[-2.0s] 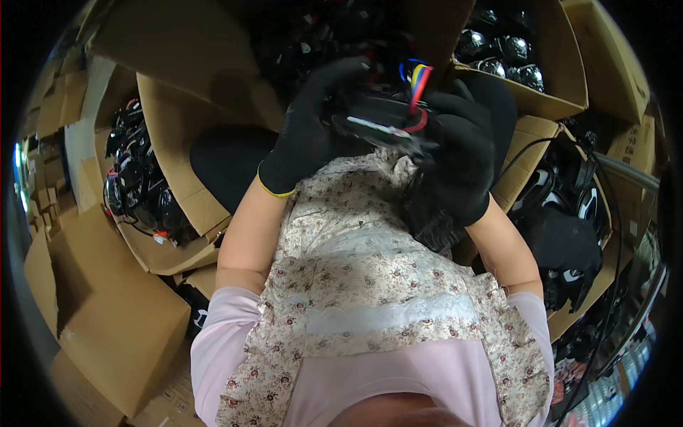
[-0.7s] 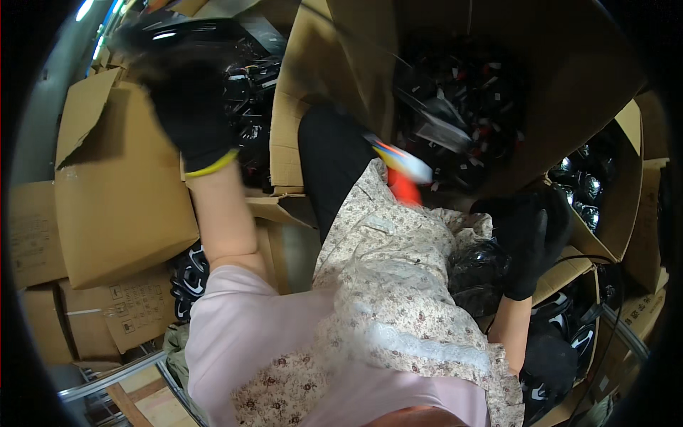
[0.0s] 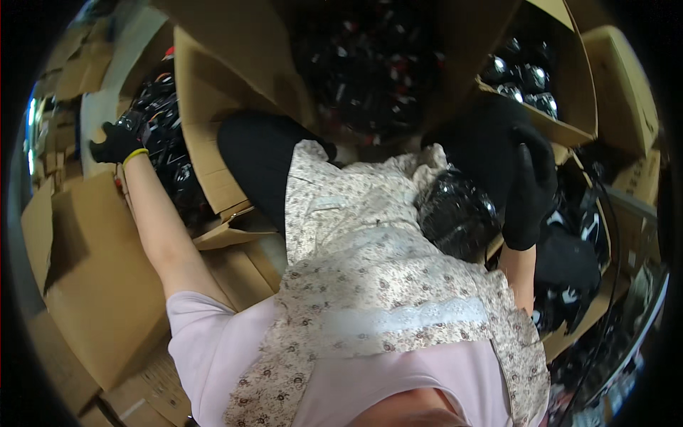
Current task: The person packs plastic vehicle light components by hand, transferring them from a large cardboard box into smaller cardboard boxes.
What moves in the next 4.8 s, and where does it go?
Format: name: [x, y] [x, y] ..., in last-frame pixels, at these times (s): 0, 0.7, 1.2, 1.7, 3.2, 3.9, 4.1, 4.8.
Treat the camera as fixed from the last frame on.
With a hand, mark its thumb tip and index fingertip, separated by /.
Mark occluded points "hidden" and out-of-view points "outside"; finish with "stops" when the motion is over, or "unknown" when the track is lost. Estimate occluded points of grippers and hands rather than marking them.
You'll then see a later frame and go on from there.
black display unit with coloured wires: hidden hidden [332, 37] [359, 103] [421, 97] [411, 95] [418, 102] [425, 96]
clear film-wrapped plastic cover: hidden [469, 258] [516, 233] [386, 158] [428, 98] [412, 91] [418, 100] [426, 122]
left hand: [143, 96]/[131, 87] [344, 35]/[341, 22] [344, 33]/[343, 20] [375, 128]/[391, 108] [409, 118]/[396, 77] [389, 106]/[393, 83] [397, 108]/[394, 82] [420, 132]/[418, 110]
right hand: [520, 152]/[520, 132] [470, 262]/[494, 242] [541, 230]/[531, 213] [396, 171]/[392, 150] [462, 100]/[443, 86] [457, 94]/[493, 64] [442, 103]/[446, 82] [416, 134]/[435, 114]

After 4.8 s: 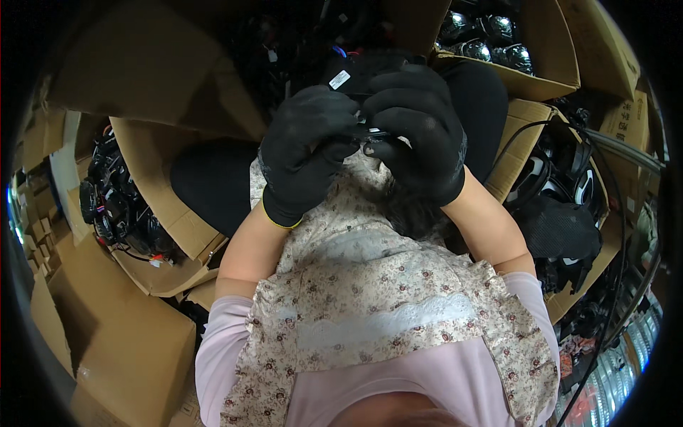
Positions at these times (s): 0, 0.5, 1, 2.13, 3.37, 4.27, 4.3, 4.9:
black display unit with coloured wires: [361, 96] [331, 68] [333, 88] [330, 96] [335, 87] [333, 95] [334, 94] [341, 100]
clear film-wrapped plastic cover: [368, 130] [333, 58] [336, 91] [333, 102] [345, 99] [340, 101] [341, 101] [346, 111]
left hand: [363, 145]/[355, 117] [290, 97]/[301, 67] [321, 79]/[315, 47] [332, 107]/[321, 83] [327, 123]/[310, 80] [337, 115]/[326, 80] [338, 114]/[326, 80] [346, 123]/[335, 83]
right hand: [360, 146]/[377, 118] [369, 84]/[390, 36] [355, 96]/[363, 64] [341, 95]/[340, 59] [351, 116]/[361, 61] [346, 113]/[346, 86] [347, 113]/[347, 87] [346, 123]/[345, 99]

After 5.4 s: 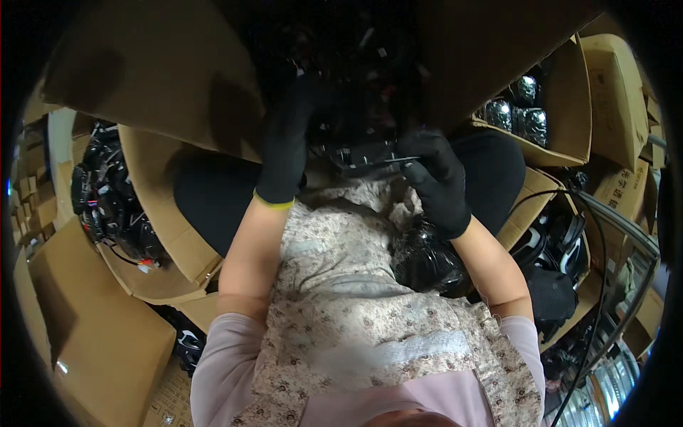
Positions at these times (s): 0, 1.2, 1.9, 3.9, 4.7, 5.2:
black display unit with coloured wires: [333, 112] [285, 67] hidden hidden hidden hidden
clear film-wrapped plastic cover: [368, 160] [377, 181] [401, 161] [431, 255] hidden hidden
black display unit with coloured wires: hidden hidden hidden [347, 161] [384, 233] [373, 184]
clear film-wrapped plastic cover: hidden hidden hidden hidden [434, 283] [379, 188]
left hand: [323, 123]/[328, 77] [284, 102]/[282, 80] [404, 218]/[395, 149] [346, 164]/[366, 137] [351, 229]/[385, 202] [323, 189]/[344, 164]
right hand: [401, 172]/[401, 153] [415, 166]/[407, 157] [443, 137]/[430, 117] [437, 277]/[455, 252] [441, 310]/[459, 279] [435, 195]/[420, 177]

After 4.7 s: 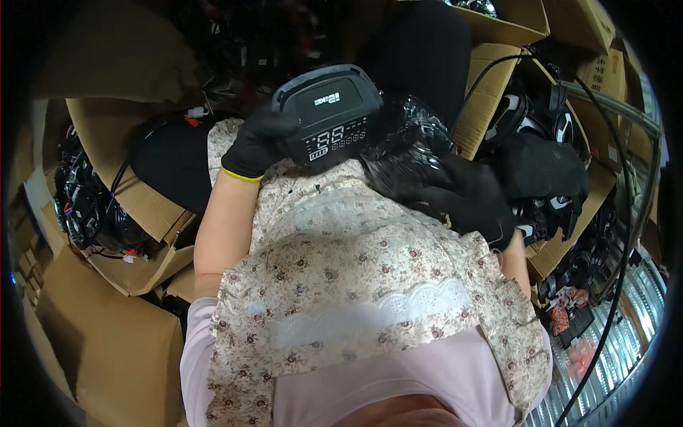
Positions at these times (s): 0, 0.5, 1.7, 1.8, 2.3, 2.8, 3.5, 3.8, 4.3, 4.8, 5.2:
black display unit with coloured wires: [329, 115] [296, 58] [279, 71] [289, 77] [278, 53] [292, 62] [283, 68] [278, 80] [173, 178] [95, 229] [95, 229]
clear film-wrapped plastic cover: [408, 162] [302, 61] [282, 66] [291, 72] [278, 53] [297, 60] [286, 72] [278, 83] [174, 182] [95, 229] [95, 229]
left hand: [286, 115]/[324, 87] [244, 82]/[262, 56] [260, 92]/[254, 60] [275, 96]/[263, 62] [254, 70]/[250, 50] [293, 75]/[277, 31] [265, 70]/[251, 42] [273, 78]/[262, 63] [125, 180]/[122, 148] [87, 244]/[79, 248] [266, 4]/outside
right hand: [428, 195]/[438, 151] [352, 39]/[337, 36] [328, 45]/[340, 5] [311, 63]/[311, 33] [308, 53]/[323, 6] [298, 67]/[292, 37] [288, 87]/[292, 31] [293, 92]/[282, 35] [310, 68]/[298, 30] [334, 34]/[326, 21] [341, 32]/[331, 21]

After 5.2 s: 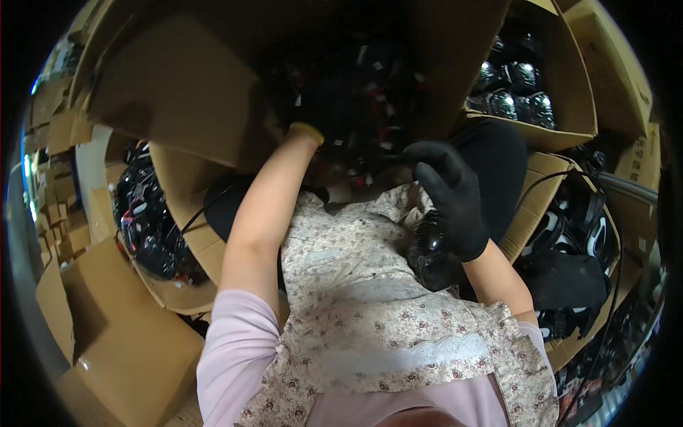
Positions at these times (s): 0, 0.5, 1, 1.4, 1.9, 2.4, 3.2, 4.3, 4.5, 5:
black display unit with coloured wires: hidden hidden [281, 107] [368, 156] [392, 170] [385, 150] [388, 161] [397, 185] [393, 184] [389, 168]
clear film-wrapped plastic cover: hidden hidden [459, 248] [454, 257] [415, 167] [396, 164] [392, 165] [397, 186] [394, 184] [390, 166]
left hand: [349, 89]/[350, 77] [375, 62]/[367, 46] [238, 117]/[257, 79] [340, 153]/[356, 123] [354, 148]/[399, 137] [333, 141]/[369, 119] [376, 182]/[377, 149] [385, 194]/[380, 164] [385, 197]/[386, 167] [372, 182]/[365, 132]
right hand: [421, 168]/[413, 150] [492, 214]/[488, 196] [532, 205]/[538, 192] [478, 279]/[492, 265] [461, 152]/[453, 144] [430, 165]/[432, 137] [424, 170]/[432, 144] [414, 192]/[414, 177] [408, 192]/[420, 158] [401, 179]/[411, 145]

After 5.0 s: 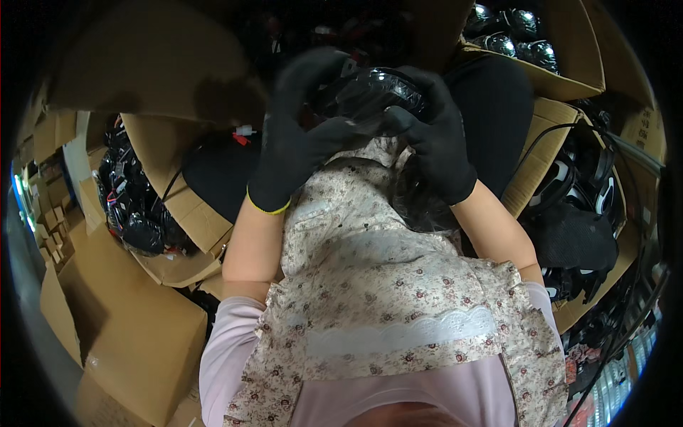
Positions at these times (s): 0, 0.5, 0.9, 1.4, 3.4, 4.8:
black display unit with coloured wires: [371, 98] [381, 104] [389, 109] [378, 114] [126, 218] [138, 234]
clear film-wrapped plastic cover: [374, 98] [381, 105] [388, 108] [379, 117] [124, 226] [138, 234]
left hand: [353, 114]/[340, 62] [371, 107]/[365, 79] [373, 103]/[375, 81] [364, 119]/[359, 79] [98, 242]/[94, 208] outside
right hand: [387, 110]/[396, 74] [388, 109]/[394, 88] [384, 109]/[394, 88] [368, 130]/[383, 82] [415, 98]/[424, 68] [411, 104]/[405, 91]

